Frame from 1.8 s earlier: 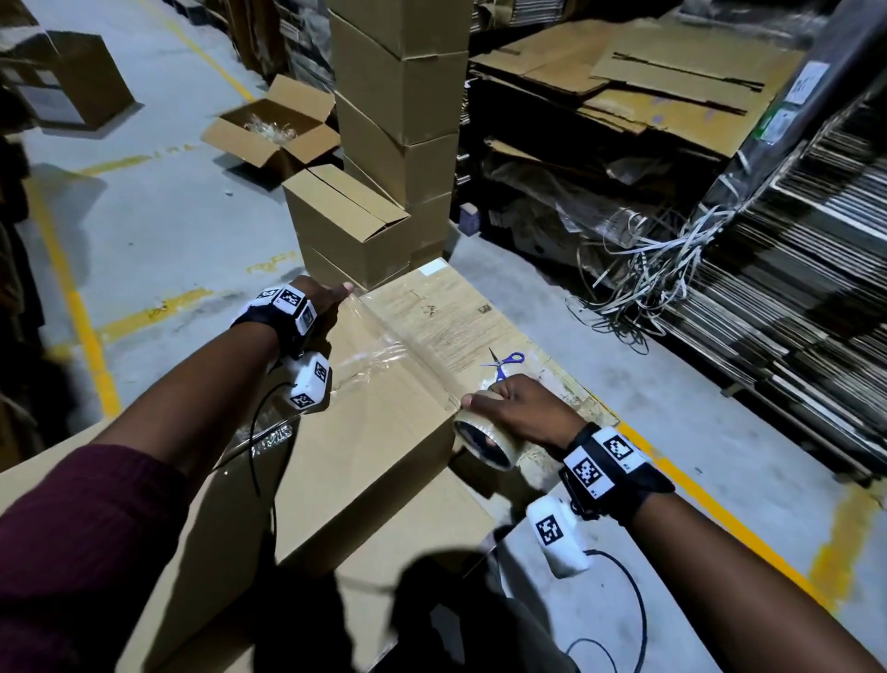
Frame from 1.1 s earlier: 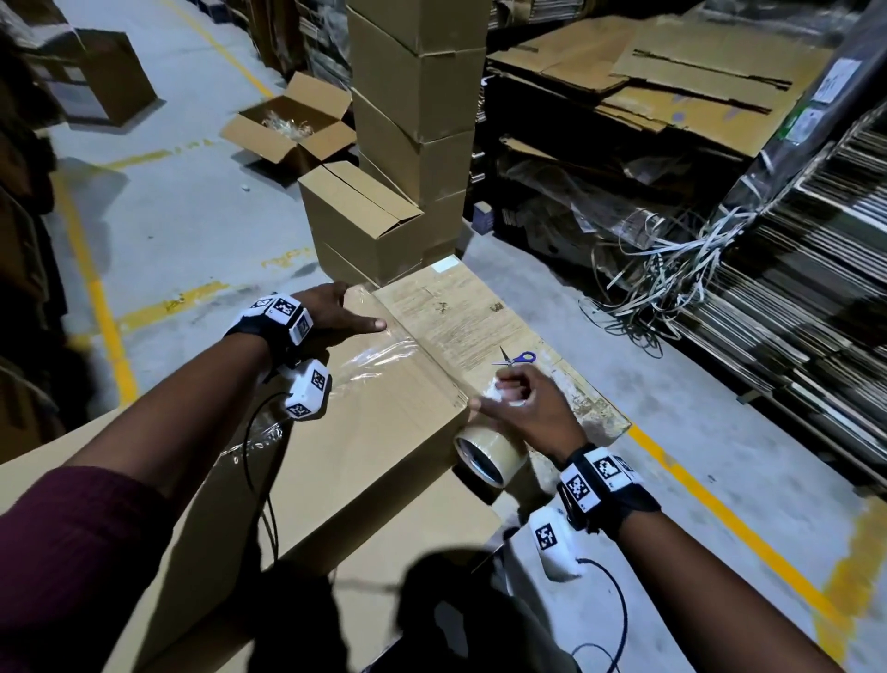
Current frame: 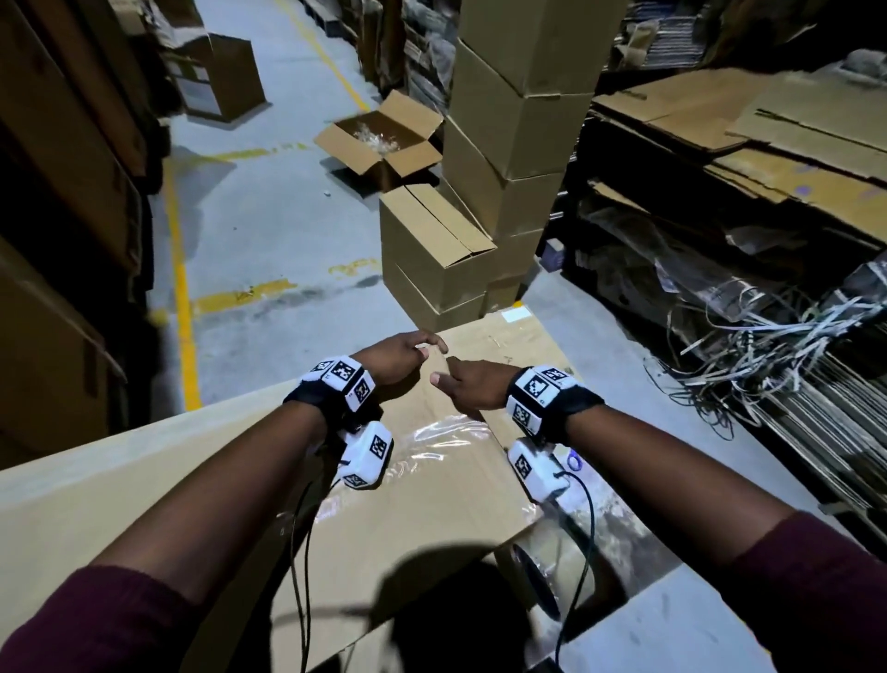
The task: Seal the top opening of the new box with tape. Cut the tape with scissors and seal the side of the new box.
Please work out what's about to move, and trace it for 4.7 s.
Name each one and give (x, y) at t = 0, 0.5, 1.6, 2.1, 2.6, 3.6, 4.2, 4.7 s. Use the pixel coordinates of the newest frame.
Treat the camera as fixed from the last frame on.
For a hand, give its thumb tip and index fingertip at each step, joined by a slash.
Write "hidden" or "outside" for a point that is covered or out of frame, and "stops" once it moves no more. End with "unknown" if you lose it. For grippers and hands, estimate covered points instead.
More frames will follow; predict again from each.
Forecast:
roll of packing tape: (550, 569) (550, 569) (550, 569) (559, 552) (568, 568) (563, 602) (592, 577) (639, 524)
blue-handled scissors: (571, 462) (571, 462) (582, 446) (588, 453) (583, 484) (553, 501) (598, 476) hidden
left hand: (420, 353)/(441, 358) (422, 353)/(449, 372) (470, 465)/(455, 445) (519, 513)/(472, 517) (522, 517)/(517, 506) (530, 521)/(528, 523) (555, 513)/(566, 519) (624, 508)/(616, 488)
right hand: (432, 374)/(455, 389) (480, 452)/(492, 477) (567, 467)/(574, 447) (584, 460)/(589, 442) (573, 485)/(551, 477) (551, 499)/(520, 503) (599, 484)/(608, 472) (608, 477)/(608, 476)

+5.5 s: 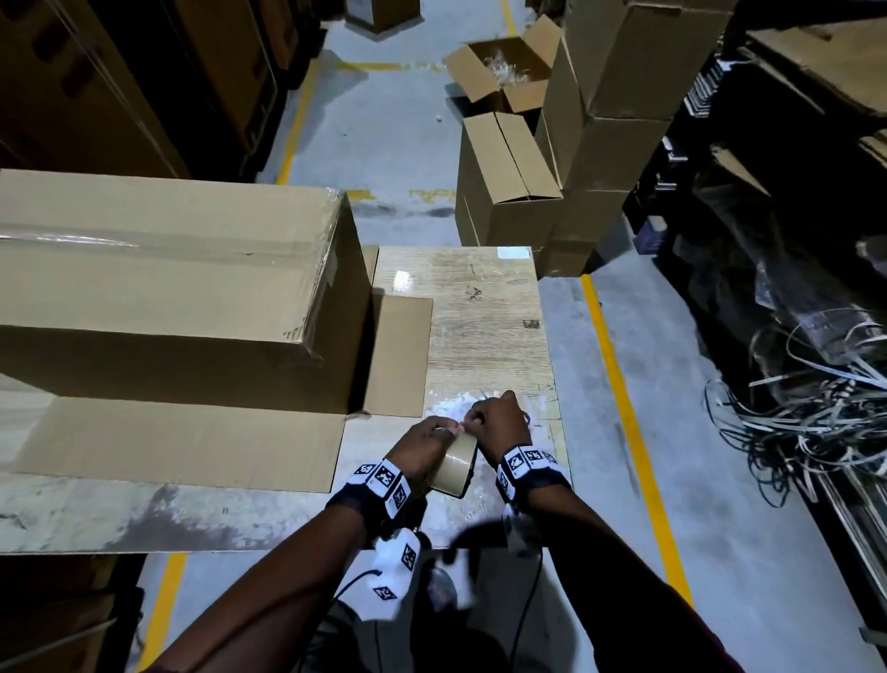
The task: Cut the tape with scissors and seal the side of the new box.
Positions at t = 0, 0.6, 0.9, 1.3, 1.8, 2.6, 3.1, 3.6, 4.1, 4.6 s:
long cardboard box: (159, 298) (159, 298) (159, 298) (159, 298) (159, 298) (158, 294) (177, 274) (211, 266) (213, 286) (202, 326)
left hand: (454, 429)/(456, 433) (427, 402)/(434, 390) (262, 284)/(271, 284) (289, 306)/(291, 291) (285, 310)/(293, 291) (314, 340)/(300, 297) (272, 353)/(269, 302) (57, 278)/(26, 247) (46, 279)/(19, 218) (27, 264)/(45, 225)
right hand: (465, 426)/(466, 432) (423, 383)/(423, 382) (312, 349)/(324, 341) (305, 403)/(305, 382) (314, 349)/(313, 346) (353, 288)/(335, 269) (286, 236)/(338, 205) (196, 314)/(201, 272) (81, 396)/(59, 333) (115, 260)/(183, 229)

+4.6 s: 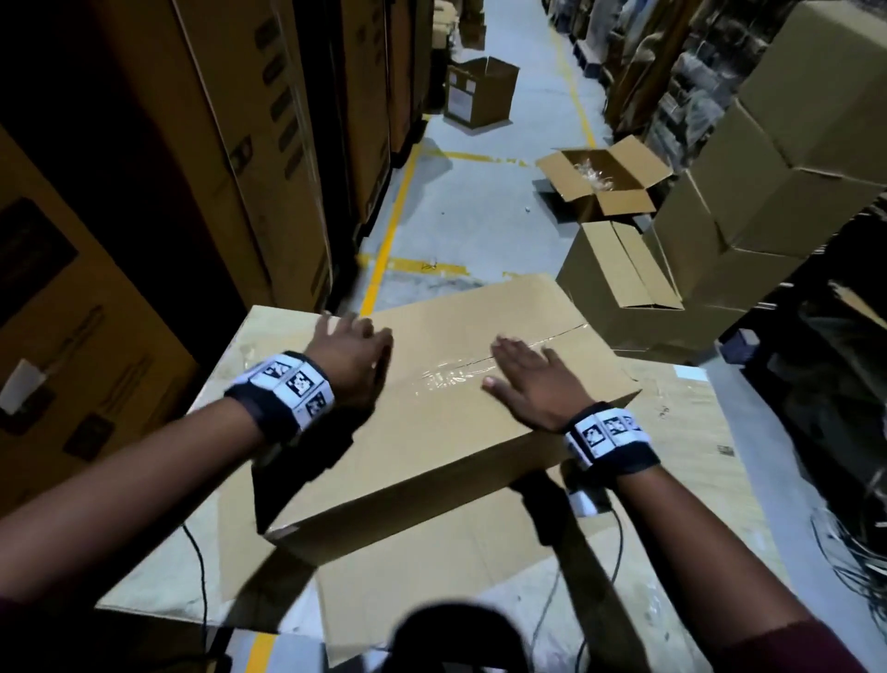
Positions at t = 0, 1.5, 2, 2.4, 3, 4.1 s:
long cardboard box: (443, 416) (414, 410) stops
roll of packing tape: hidden (719, 569) (799, 547) (778, 493) (622, 376) (615, 383)
left hand: (379, 362)/(386, 327) (690, 523)/(684, 567) (775, 502)/(775, 500) (714, 344)/(714, 347) (561, 307)/(554, 308) (550, 304)/(538, 291)
right hand: (487, 380)/(492, 343) (719, 599)/(738, 584) (810, 589)/(822, 572) (814, 472)/(826, 509) (649, 344)/(633, 373) (640, 353)/(634, 380)

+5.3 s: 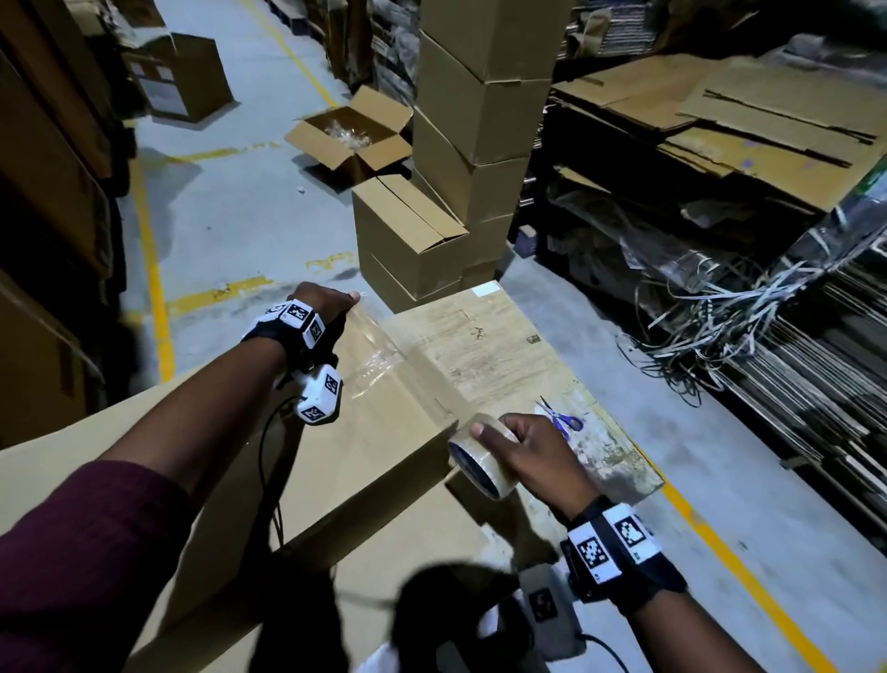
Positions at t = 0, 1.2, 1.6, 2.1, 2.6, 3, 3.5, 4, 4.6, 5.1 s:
roll of packing tape: (484, 457) (466, 483) (466, 483) (466, 483) (466, 483) (468, 479) (444, 475) (463, 499) (476, 508) (477, 515)
blue-handled scissors: (560, 419) (560, 419) (557, 417) (554, 415) (551, 413) (547, 428) (498, 421) (504, 424) (513, 426) (510, 439)
left hand: (359, 295)/(338, 311) (350, 303)/(348, 303) (348, 303)/(352, 297) (345, 307)/(370, 318) (438, 364)/(445, 348) (477, 415)/(460, 434) (455, 435)/(431, 454) (483, 451)/(479, 460) (491, 456)/(492, 465) (492, 461)/(492, 470)
right hand: (470, 423)/(505, 457) (409, 363)/(403, 370) (372, 333)/(380, 335) (396, 333)/(410, 346) (562, 429)/(568, 425) (555, 432)/(576, 435) (510, 424)/(484, 423) (518, 421)/(489, 434) (533, 432)/(493, 437) (521, 443)/(504, 443)

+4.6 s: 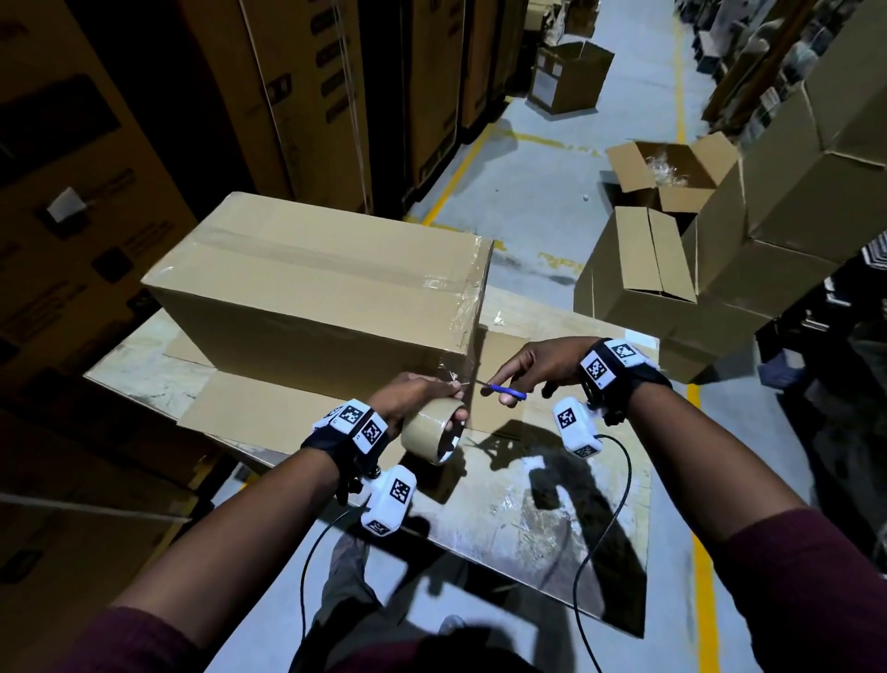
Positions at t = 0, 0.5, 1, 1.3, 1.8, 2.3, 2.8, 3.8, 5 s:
roll of packing tape: (434, 429) (429, 432) (426, 429) (432, 454) (528, 480) (563, 473) (543, 503) (552, 489) (552, 489)
blue-handled scissors: (499, 389) (497, 404) (476, 387) (501, 410) (598, 470) (594, 483) stops
left hand: (463, 390)/(460, 399) (462, 396)/(460, 406) (457, 395)/(457, 402) (462, 421)/(461, 430) (550, 439)/(557, 459) (590, 455)/(592, 449) (561, 465)/(541, 459) (564, 443)/(560, 436) (458, 329)/(454, 330)
right hand: (503, 398)/(486, 393) (500, 414)/(493, 408) (479, 398)/(470, 390) (501, 421)/(501, 418) (596, 476)/(594, 481) (589, 431)/(588, 433) (574, 455)/(573, 459) (578, 434)/(573, 436) (473, 363)/(476, 350)

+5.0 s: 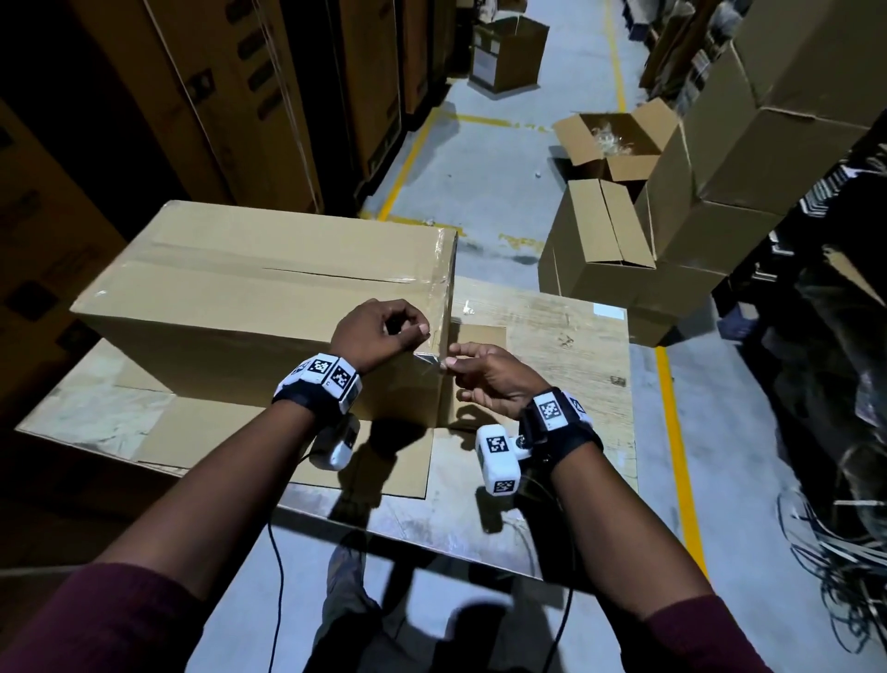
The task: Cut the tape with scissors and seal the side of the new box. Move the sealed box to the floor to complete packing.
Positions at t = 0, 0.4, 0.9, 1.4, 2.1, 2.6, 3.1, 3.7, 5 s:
long cardboard box: (277, 308) (277, 308) (277, 308) (279, 309) (308, 253) (309, 233) (305, 212) (349, 238) (347, 258)
left hand: (426, 329)/(423, 330) (428, 337)/(423, 331) (441, 367)/(424, 332) (423, 352)/(405, 300) (420, 288)/(423, 255) (346, 311)/(378, 269) (428, 60)/(409, 64) (424, 203)/(440, 132) (265, 242)/(267, 230)
right hand: (447, 363)/(448, 349) (443, 354)/(443, 350) (438, 376)/(444, 371) (399, 263)/(415, 228) (459, 261)/(459, 285) (468, 292)/(471, 304) (496, 269)/(499, 259) (447, 231)/(483, 218) (295, 250)/(310, 236)

